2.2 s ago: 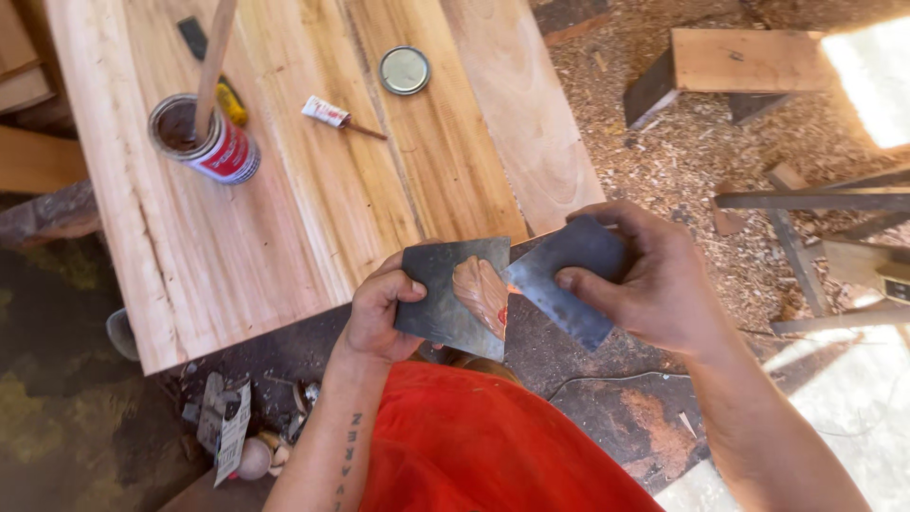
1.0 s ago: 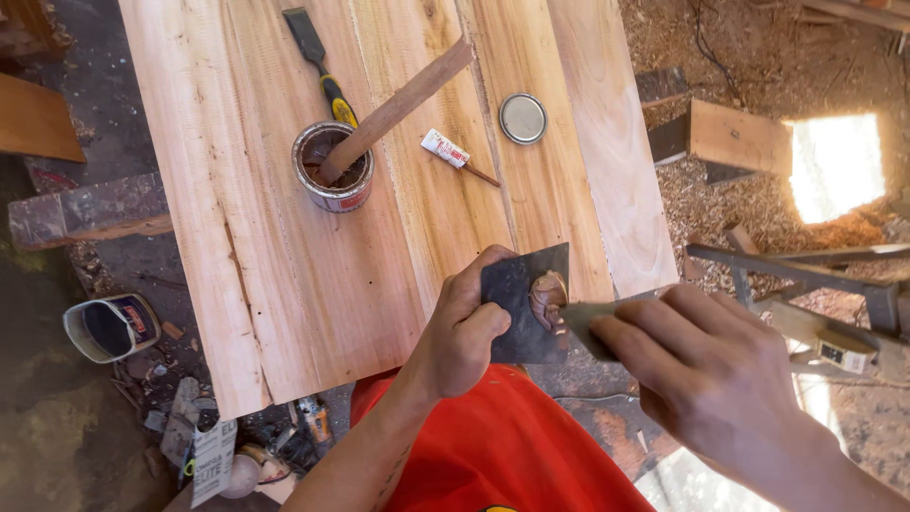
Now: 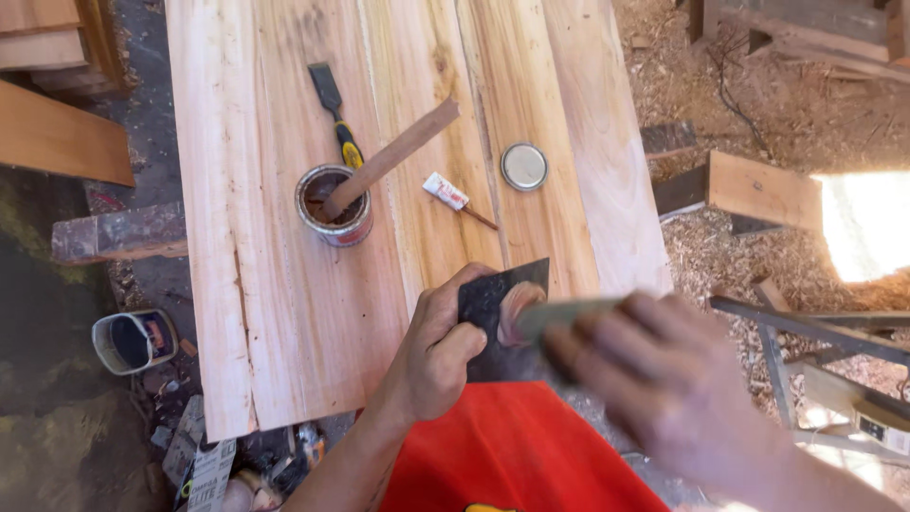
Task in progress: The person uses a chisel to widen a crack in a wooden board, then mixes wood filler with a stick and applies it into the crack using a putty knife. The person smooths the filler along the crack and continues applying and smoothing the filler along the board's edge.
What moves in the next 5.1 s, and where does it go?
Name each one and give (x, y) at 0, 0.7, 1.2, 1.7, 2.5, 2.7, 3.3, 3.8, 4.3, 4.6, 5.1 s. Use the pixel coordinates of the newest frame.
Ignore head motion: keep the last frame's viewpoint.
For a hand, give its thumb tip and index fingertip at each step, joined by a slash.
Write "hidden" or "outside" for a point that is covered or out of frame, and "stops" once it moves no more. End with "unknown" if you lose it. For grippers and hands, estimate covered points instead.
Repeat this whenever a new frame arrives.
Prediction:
dark metal scraper plate: (503, 321) (499, 313) (489, 306) (481, 305) (511, 296) (514, 293) (507, 298) (506, 294) (526, 303) (510, 283) (518, 274)
bluish metal scraper plate: (569, 330) (588, 304) (584, 294) (576, 301) (612, 299) (611, 319) (656, 321) (633, 344) (612, 347) (612, 352) (589, 336)
left hand: (469, 334)/(506, 300) (467, 328)/(507, 295) (458, 320)/(492, 290) (453, 321)/(487, 288) (479, 316)/(514, 280) (485, 313)/(519, 274) (461, 293)/(500, 248) (456, 278)/(499, 250) (477, 282)/(518, 255) (468, 276)/(506, 246) (483, 276)/(501, 255)
right hand: (575, 376)/(562, 333) (607, 345)/(571, 315) (595, 318)/(561, 296) (588, 331)/(560, 305) (629, 348)/(590, 297) (632, 349)/(588, 299) (640, 350)/(646, 316) (623, 392)/(618, 347) (609, 325)/(598, 296) (617, 330)/(615, 310) (601, 341)/(612, 323)

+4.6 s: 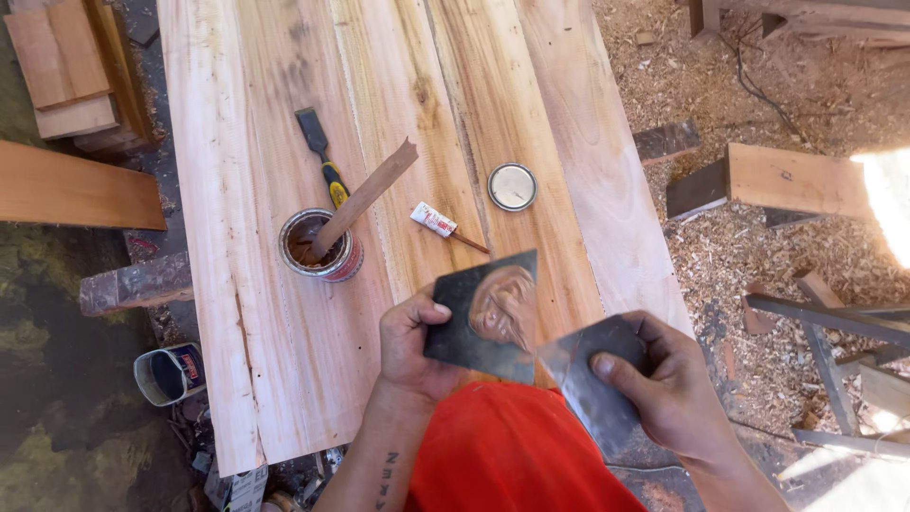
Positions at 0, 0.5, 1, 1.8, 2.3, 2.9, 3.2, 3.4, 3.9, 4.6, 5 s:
dark metal scraper plate: (483, 316) (491, 306) (480, 317) (494, 334) (496, 338) (488, 346) (490, 347) (485, 344) (478, 347) (476, 353) (479, 356)
bluish metal scraper plate: (597, 380) (567, 365) (648, 333) (605, 375) (583, 350) (577, 339) (569, 342) (577, 340) (572, 348) (552, 395) (566, 348)
left hand: (439, 311)/(478, 278) (456, 310)/(472, 288) (440, 309)/(471, 275) (464, 334)/(481, 301) (468, 350)/(487, 316) (461, 356)/(482, 322) (460, 350)/(481, 319) (459, 349)/(479, 322) (451, 352)/(474, 324) (444, 359)/(465, 333) (449, 362)/(465, 337)
right hand: (600, 356)/(599, 335) (579, 370)/(592, 350) (653, 317)/(651, 297) (596, 366)/(596, 328) (629, 374)/(593, 338) (608, 379)/(570, 337) (605, 382)/(558, 335) (609, 373)/(563, 330) (608, 370)/(561, 332) (599, 402)/(545, 359) (605, 402)/(557, 348)

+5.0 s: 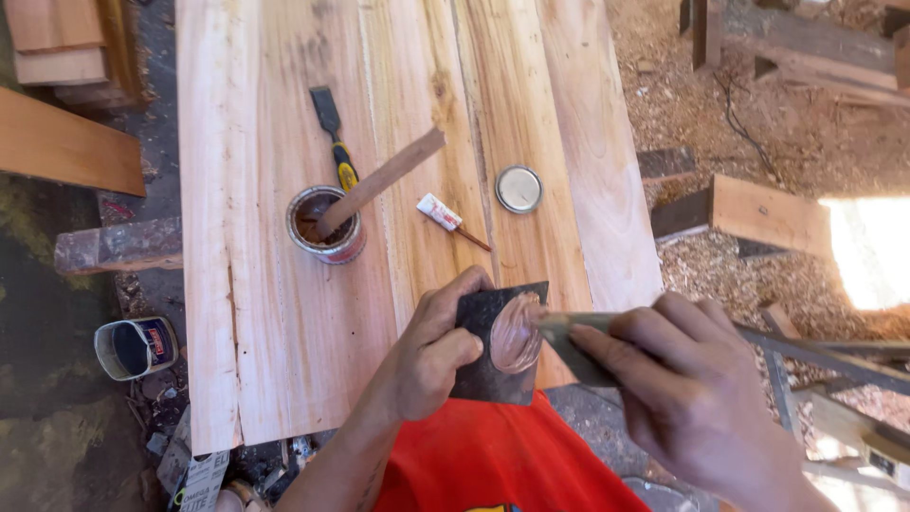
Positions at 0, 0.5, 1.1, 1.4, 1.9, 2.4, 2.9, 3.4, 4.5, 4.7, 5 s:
dark metal scraper plate: (498, 344) (494, 342) (490, 346) (482, 335) (490, 327) (522, 331) (512, 293) (507, 285) (509, 310) (515, 312) (517, 319)
bluish metal scraper plate: (583, 344) (586, 341) (559, 391) (603, 360) (608, 394) (606, 384) (602, 334) (579, 364) (618, 342) (614, 350) (605, 349)
left hand: (468, 348)/(483, 325) (464, 348)/(482, 325) (453, 344)/(474, 321) (434, 315)/(472, 272) (446, 305)/(490, 272) (479, 305)/(517, 277) (481, 295)/(488, 265) (471, 285)/(483, 255) (472, 307)/(484, 279) (486, 311)/(493, 286) (489, 324)/(498, 299)
right hand: (616, 399)/(576, 343) (611, 380)/(574, 340) (595, 417)/(559, 369) (587, 381)/(600, 362) (615, 417)/(609, 383) (607, 364)/(595, 336) (619, 343)/(635, 321) (582, 373)/(597, 345) (612, 337)/(613, 291) (616, 340)/(613, 296) (648, 365)/(627, 342)

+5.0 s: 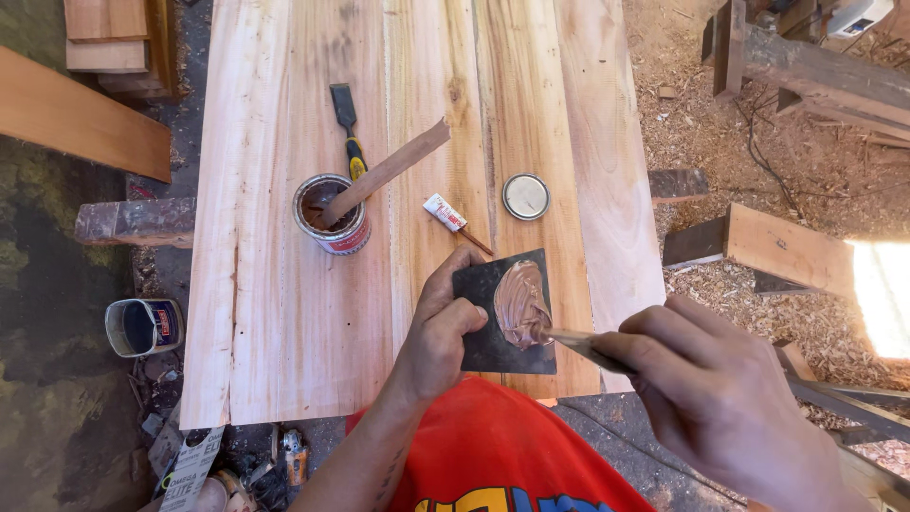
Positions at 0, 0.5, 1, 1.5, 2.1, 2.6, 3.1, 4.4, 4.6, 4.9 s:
dark metal scraper plate: (505, 313) (504, 321) (506, 328) (502, 328) (494, 328) (490, 327) (491, 312) (503, 292) (484, 274) (490, 285)
bluish metal scraper plate: (590, 348) (564, 351) (570, 343) (571, 339) (567, 360) (567, 366) (594, 335) (592, 361) (575, 356) (585, 314)
left hand: (476, 315)/(488, 291) (473, 322)/(491, 295) (472, 325)/(490, 299) (469, 326)/(482, 303) (466, 329)/(482, 305) (462, 330)/(478, 307) (439, 291)/(473, 255) (466, 275)/(496, 252) (441, 269)/(468, 240) (457, 285)/(458, 264)
right hand: (633, 368)/(612, 342) (611, 377)/(563, 334) (606, 368)/(563, 326) (606, 358)/(558, 323) (603, 360)/(556, 331) (596, 362)/(551, 339) (583, 351)/(588, 335) (584, 349)/(570, 321) (578, 334)/(575, 308) (592, 326)/(608, 311)

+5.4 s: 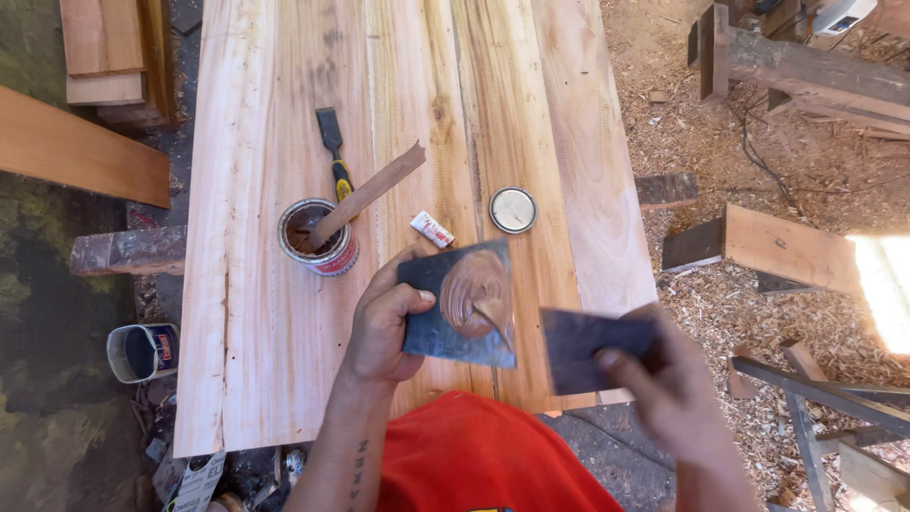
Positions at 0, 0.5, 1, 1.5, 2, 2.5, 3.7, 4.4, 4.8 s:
dark metal scraper plate: (459, 303) (482, 353) (484, 338) (487, 338) (493, 346) (495, 351) (494, 328) (507, 332) (489, 315)
bluish metal scraper plate: (597, 350) (598, 303) (589, 348) (587, 366) (544, 350) (560, 335) (577, 355) (587, 354) (582, 398)
left hand: (425, 297)/(436, 269) (446, 335)/(475, 299) (453, 316)/(474, 292) (456, 327)/(474, 295) (459, 341)/(483, 313) (463, 347)/(482, 325) (443, 311)/(472, 276) (459, 306)/(497, 281) (447, 301)/(485, 275)
right hand: (601, 355)/(606, 337) (594, 298)/(602, 262) (579, 346)/(581, 313) (603, 382)/(589, 357) (579, 379)/(545, 352) (586, 370)/(558, 349) (581, 373)/(582, 359) (603, 341)/(590, 306) (585, 372)/(572, 346)

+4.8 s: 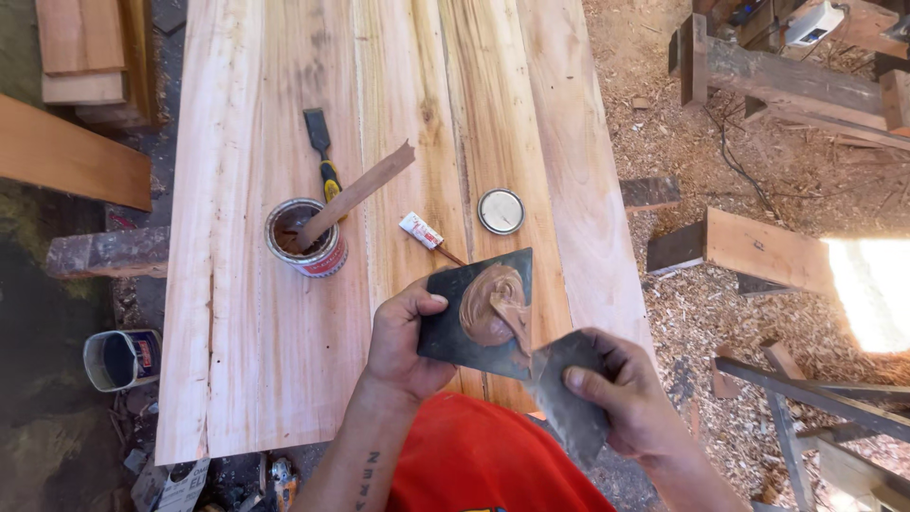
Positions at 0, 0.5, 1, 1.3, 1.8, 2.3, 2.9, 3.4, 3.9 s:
dark metal scraper plate: (479, 313) (482, 305) (479, 316) (503, 356) (512, 338) (496, 322) (484, 297) (524, 271) (535, 272)
bluish metal scraper plate: (572, 394) (557, 371) (624, 316) (595, 304) (564, 306) (530, 315) (527, 351) (717, 311) (598, 314)
left hand: (437, 299)/(475, 273) (448, 301)/(448, 280) (442, 305)/(467, 274) (471, 342)/(496, 314) (493, 292)/(517, 296) (496, 267)/(519, 303) (476, 258)/(490, 284) (487, 256)/(510, 226) (501, 261)/(530, 229)
right hand: (574, 368)/(561, 343) (569, 379)/(585, 354) (630, 308)/(633, 284) (588, 295)/(595, 254) (557, 298)/(561, 262) (528, 302)/(530, 282) (529, 334)/(526, 311) (711, 323)/(745, 319) (599, 326)/(607, 318)

